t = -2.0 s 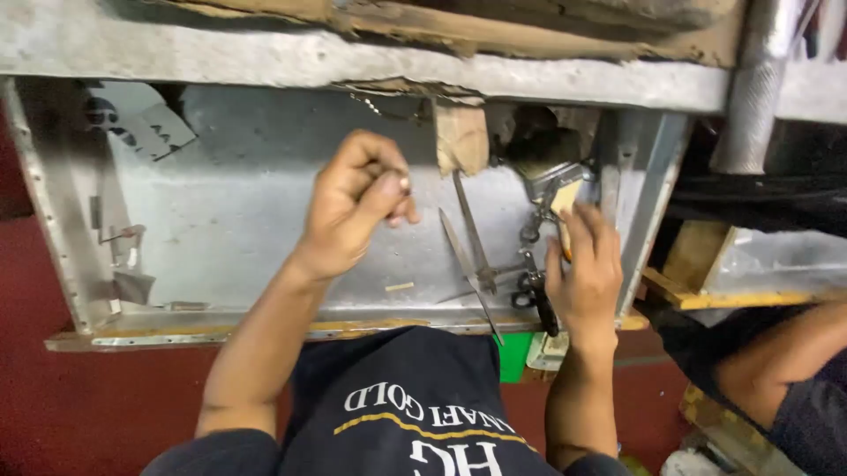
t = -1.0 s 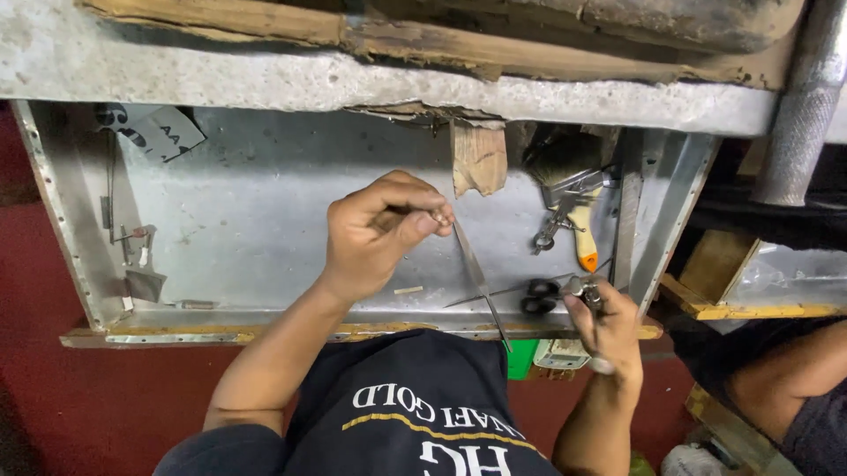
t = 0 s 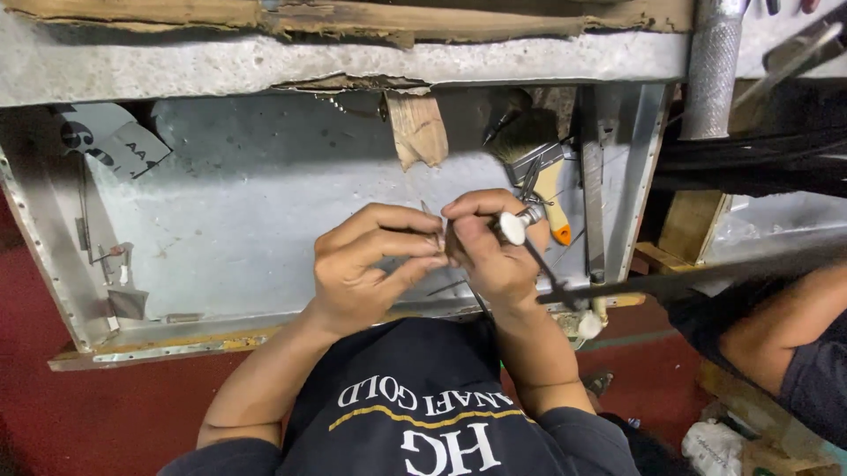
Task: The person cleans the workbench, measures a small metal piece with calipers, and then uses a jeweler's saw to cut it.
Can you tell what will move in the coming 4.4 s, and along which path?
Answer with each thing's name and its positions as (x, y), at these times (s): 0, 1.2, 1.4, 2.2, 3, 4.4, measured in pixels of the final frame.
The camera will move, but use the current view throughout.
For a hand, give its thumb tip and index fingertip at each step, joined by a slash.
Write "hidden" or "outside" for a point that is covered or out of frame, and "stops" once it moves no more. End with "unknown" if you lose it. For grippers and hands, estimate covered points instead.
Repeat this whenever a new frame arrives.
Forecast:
small gold ring: (443, 238) (434, 244) (433, 241) (431, 242) (431, 240) (425, 234)
jeweler's saw: (648, 264) (646, 263) (644, 269) (643, 276) (644, 276) (677, 234)
left hand: (443, 252)/(442, 243) (431, 250)/(426, 236) (427, 245)/(422, 230) (423, 244)/(420, 229) (423, 242)/(420, 225) (424, 233)/(420, 221)
right hand: (461, 216)/(450, 208) (445, 238)/(452, 224) (442, 242)/(451, 228) (442, 244)/(451, 228) (442, 246)/(451, 232) (431, 241)/(438, 227)

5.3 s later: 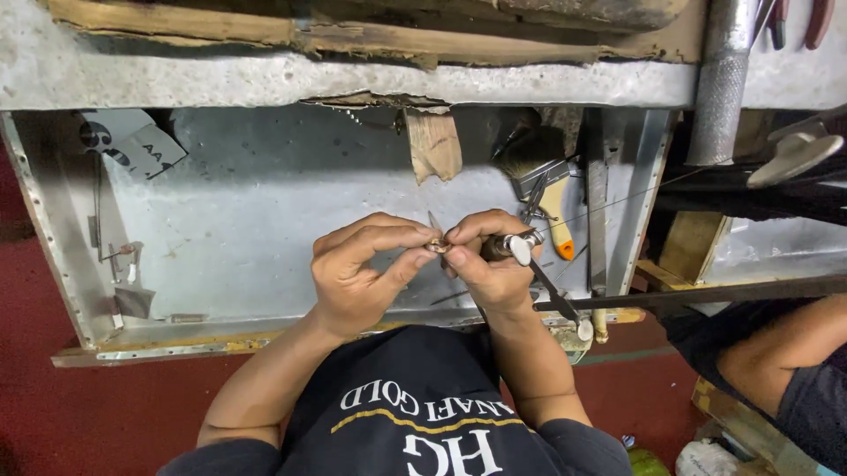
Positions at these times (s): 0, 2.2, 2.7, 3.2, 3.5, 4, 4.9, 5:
small gold ring: (438, 246) (445, 250) (446, 249) (448, 246) (445, 248) (444, 250) (456, 260) (459, 266)
jeweler's saw: (655, 271) (675, 281) (682, 284) (671, 273) (658, 280) (648, 285) (698, 326) (716, 340)
right hand: (446, 249)/(456, 235) (454, 242)/(452, 230) (456, 242)/(455, 230) (462, 236)/(459, 226) (456, 238)/(456, 225) (455, 241)/(453, 225) (470, 250)/(466, 230) (473, 255)/(469, 233)

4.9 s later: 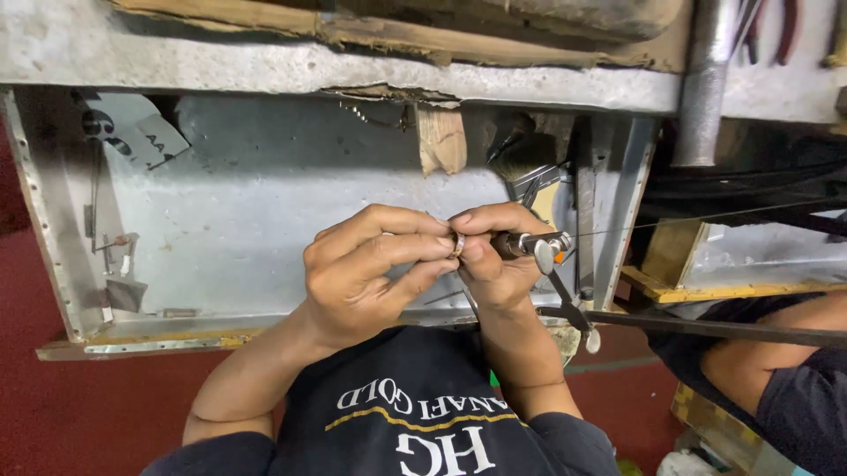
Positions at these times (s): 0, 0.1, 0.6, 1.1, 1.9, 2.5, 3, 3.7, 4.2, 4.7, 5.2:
small gold ring: (457, 245) (460, 249) (466, 272) (468, 269) (386, 197) (420, 180) (428, 177) (431, 179) (431, 178) (422, 174) (424, 155)
jeweler's saw: (682, 301) (701, 317) (753, 371) (742, 359) (494, 281) (465, 260) stops
steel spring divider calipers: (529, 194) (529, 194) (529, 194) (529, 194) (529, 194) (529, 194) (544, 195) (473, 136) (478, 140) (512, 149) (498, 156)
left hand: (447, 254)/(453, 245) (451, 261)/(456, 252) (459, 286)/(464, 274) (463, 282)/(468, 272) (386, 207)/(377, 198) (419, 173)/(417, 159) (425, 172)/(430, 167) (427, 171)/(431, 169) (425, 173)/(431, 170) (424, 189)/(416, 171) (424, 166)/(420, 152)
right hand: (469, 238)/(464, 221) (472, 242)/(467, 222) (472, 261)/(475, 243) (473, 257)/(478, 242) (533, 290)/(533, 274) (543, 225)/(529, 209) (549, 214)/(550, 189) (476, 199)/(489, 199) (470, 199)/(482, 199) (487, 198)/(499, 198) (459, 198)/(450, 191)

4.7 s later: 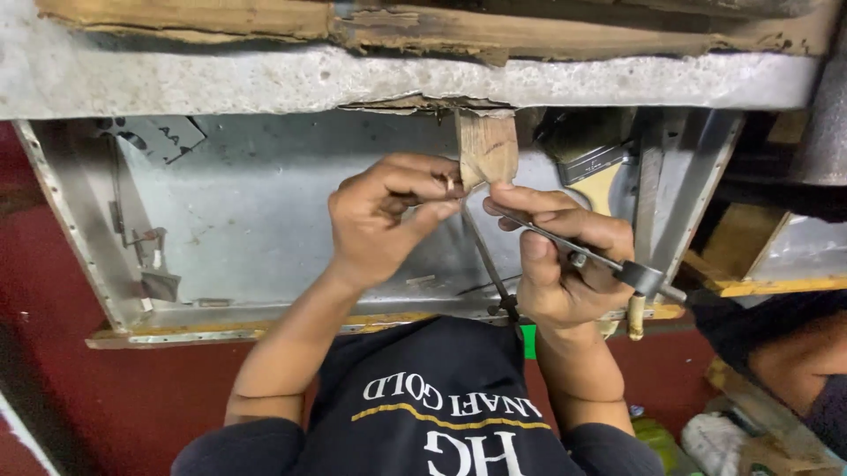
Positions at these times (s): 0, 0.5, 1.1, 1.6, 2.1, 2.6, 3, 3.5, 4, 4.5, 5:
small gold ring: (451, 184) (454, 166) (455, 163) (450, 176) (454, 191) (467, 190) (457, 196) stops
steel spring divider calipers: (582, 251) (563, 259) (500, 245) (527, 234) (544, 215) (627, 213) (621, 237) (592, 200) (589, 197) (579, 189) (568, 183)
left hand: (453, 201)/(444, 180) (454, 179)/(449, 164) (447, 174)/(454, 159) (452, 187)/(445, 172) (457, 201)/(446, 189) (464, 194)/(446, 185) (448, 191)/(448, 185) (455, 197)/(453, 189) stops
right hand: (531, 231)/(545, 225) (495, 233)/(485, 222) (474, 208)/(460, 215) (499, 208)/(509, 211) (538, 217)/(561, 204) (543, 210)/(553, 199) (535, 229)/(541, 214) (519, 194)/(516, 188) (515, 194)/(512, 185) (509, 191)/(513, 182) (510, 190)/(517, 176)

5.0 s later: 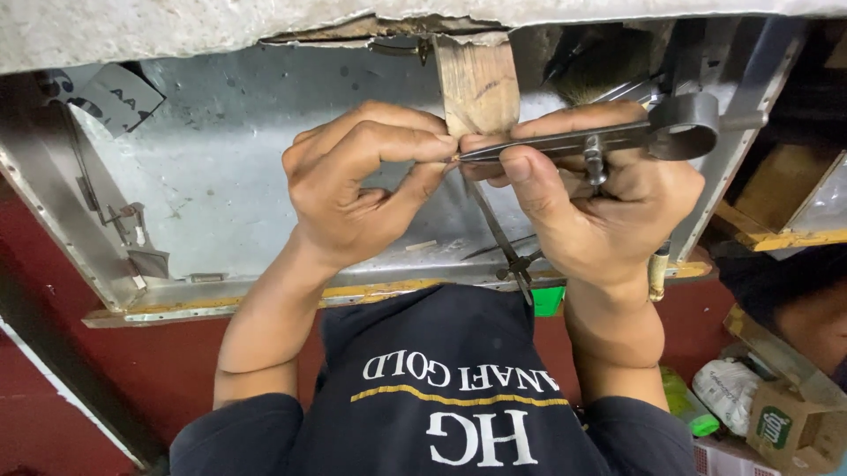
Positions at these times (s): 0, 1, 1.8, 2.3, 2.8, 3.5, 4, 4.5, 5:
right hand: (515, 146)/(525, 127) (512, 142)/(514, 129) (511, 137)/(510, 128) (511, 140)/(510, 128) (519, 144)/(523, 132) (516, 144)/(522, 132) (514, 139)/(501, 134) (516, 142)/(504, 132) (515, 146)/(518, 135)

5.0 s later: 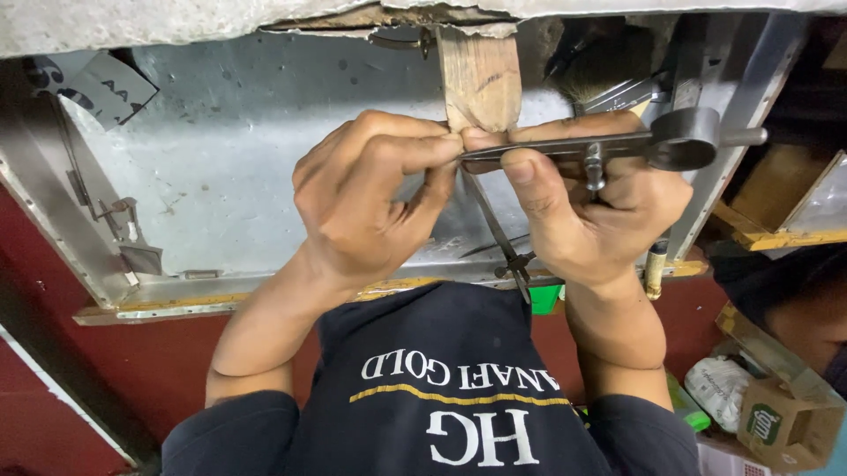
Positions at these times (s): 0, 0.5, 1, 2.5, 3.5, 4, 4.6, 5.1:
jeweler's saw: (504, 238) (504, 238) (504, 238) (504, 238) (663, 276) (502, 202) (643, 365) (640, 375)
steel spring divider calipers: (601, 145) (630, 161) (603, 159) (552, 131) stops
left hand: (448, 136)/(448, 146) (441, 145)/(433, 137) (444, 143)/(438, 137) (457, 158)/(441, 132) (439, 160)/(444, 136) (442, 153)/(452, 153) (441, 150)/(450, 152) (441, 152)/(449, 147)
right hand: (518, 146)/(520, 135) (554, 155)/(569, 135) (509, 146)/(495, 143) (597, 137)/(593, 98) (559, 245)/(549, 220) (472, 185)/(462, 180) (470, 184)/(492, 167) (470, 176)/(487, 167)

